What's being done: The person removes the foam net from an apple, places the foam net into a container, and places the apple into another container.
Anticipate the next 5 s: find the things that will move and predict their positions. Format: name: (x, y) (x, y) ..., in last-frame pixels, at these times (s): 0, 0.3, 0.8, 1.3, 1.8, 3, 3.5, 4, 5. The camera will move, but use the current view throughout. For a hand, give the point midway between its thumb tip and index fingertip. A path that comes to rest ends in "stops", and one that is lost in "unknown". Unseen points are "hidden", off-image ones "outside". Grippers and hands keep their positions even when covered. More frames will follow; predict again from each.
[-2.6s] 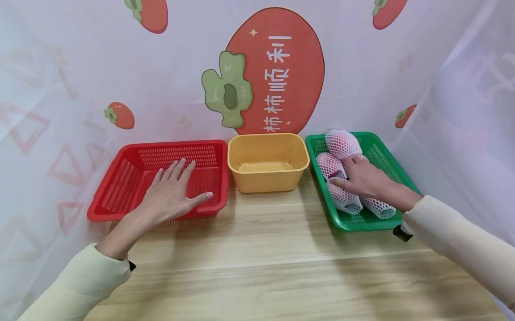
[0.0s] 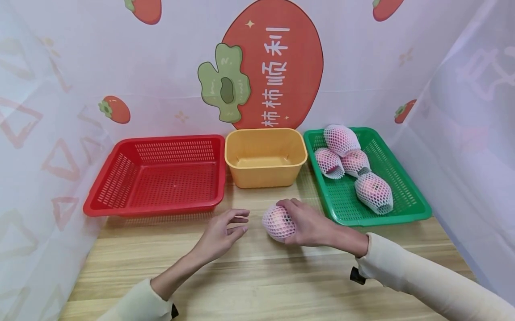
red-yellow apple: (280, 222) (278, 225) (275, 228) (274, 229) (272, 229) (263, 226) (258, 225) (254, 226) (226, 187)
white foam net: (278, 223) (276, 225) (274, 229) (274, 230) (275, 232) (273, 228) (280, 225) (289, 203) (285, 144)
left hand: (245, 223) (248, 224) (258, 224) (264, 229) (265, 230) (262, 228) (260, 227) (254, 227) (223, 185)
right hand: (277, 224) (275, 227) (273, 230) (271, 230) (269, 230) (274, 225) (286, 219) (295, 200) (290, 140)

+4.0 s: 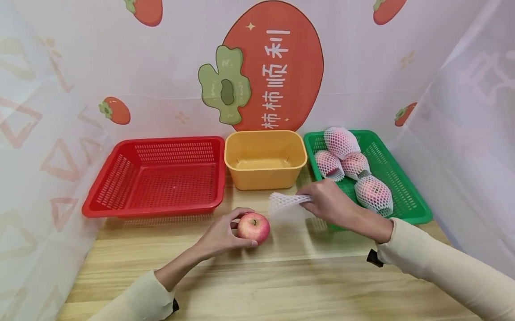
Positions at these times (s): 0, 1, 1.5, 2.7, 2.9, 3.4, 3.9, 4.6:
red-yellow apple: (253, 228) (225, 189) (205, 157) (202, 151) (203, 152) (205, 154) (205, 159) (205, 164)
white foam net: (289, 206) (284, 146) (277, 150) (277, 162) stops
left hand: (253, 229) (223, 187) (201, 153) (199, 148) (198, 149) (200, 151) (201, 157) (201, 162)
right hand: (295, 202) (290, 143) (279, 147) (295, 150) (314, 152) (366, 176) (371, 194) (364, 198)

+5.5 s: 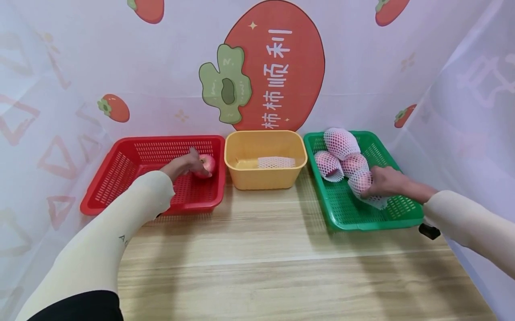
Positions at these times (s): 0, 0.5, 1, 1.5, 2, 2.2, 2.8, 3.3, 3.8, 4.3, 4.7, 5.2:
red-yellow apple: (365, 185) (360, 174) (347, 169) (321, 185) (303, 204) (297, 212) (287, 227) (281, 230) (277, 232) (276, 233) (273, 231) (270, 230)
white foam net: (366, 188) (360, 176) (347, 170) (320, 185) (302, 204) (296, 212) (285, 227) (280, 230) (276, 232) stops
left hand: (197, 162) (192, 157) (188, 152) (193, 145) (209, 152) (216, 158) (238, 196) (250, 223) (261, 232) (266, 235) (268, 234) (264, 232)
right hand: (364, 189) (359, 181) (345, 174) (319, 187) (300, 206) (295, 213) (285, 229) (278, 232) (276, 233) (273, 234) (269, 232) (267, 231)

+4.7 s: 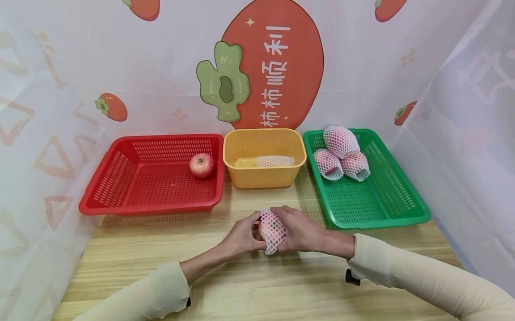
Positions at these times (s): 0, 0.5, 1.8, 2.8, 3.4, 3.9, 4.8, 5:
red-yellow apple: (272, 230) (269, 229) (259, 226) (249, 218) (230, 186) (205, 157) (176, 134) (175, 135)
white foam net: (273, 232) (272, 230) (283, 220) (291, 185) (280, 151) (278, 146) (276, 154) (277, 161)
left hand: (267, 233) (263, 231) (260, 227) (248, 218) (228, 185) (203, 154) (171, 129) (170, 130)
right hand: (268, 231) (266, 230) (287, 219) (297, 181) (285, 146) (278, 140) (276, 152) (278, 152)

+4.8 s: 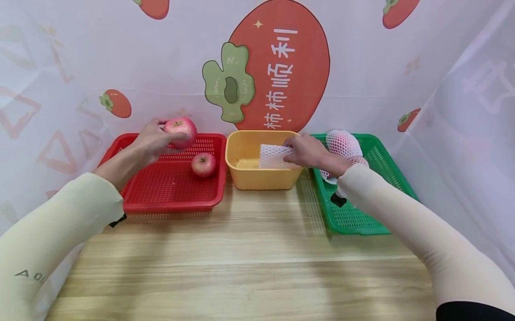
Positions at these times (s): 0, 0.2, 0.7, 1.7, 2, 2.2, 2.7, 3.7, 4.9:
red-yellow apple: (179, 133) (178, 133) (177, 143) (179, 157) (180, 160) (180, 162) stops
red apple: (344, 145) (344, 145) (344, 145) (344, 145) (343, 145) (342, 144) (340, 143) (349, 137) (311, 164)
white foam net: (344, 144) (344, 144) (344, 144) (344, 144) (342, 145) (341, 144) (339, 143) (348, 137) (310, 165)
left hand: (175, 128) (174, 129) (177, 139) (171, 153) (172, 158) (174, 159) (172, 161) (176, 143) (215, 166)
right hand: (279, 154) (281, 155) (292, 144) (335, 135) (340, 139) (340, 144) (339, 144) (346, 136) (306, 167)

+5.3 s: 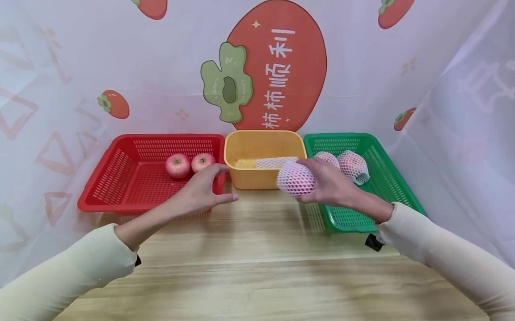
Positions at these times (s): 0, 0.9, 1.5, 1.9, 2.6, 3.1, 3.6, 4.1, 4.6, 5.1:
red apple: (298, 179) (285, 218) (281, 225) (278, 226) (276, 227) (270, 226) (266, 224) (262, 228) (256, 226) (248, 221)
white foam net: (296, 179) (283, 218) (279, 225) (278, 226) (276, 228) (275, 227) (278, 224) (281, 222) (287, 212) (288, 184)
left hand: (229, 182) (247, 212) (251, 224) (261, 228) (268, 230) (265, 228) (264, 225) (264, 229) (258, 227) (249, 220)
right hand: (293, 182) (281, 220) (277, 227) (275, 228) (270, 228) (272, 225) (279, 224) (287, 220) (292, 208) (291, 181)

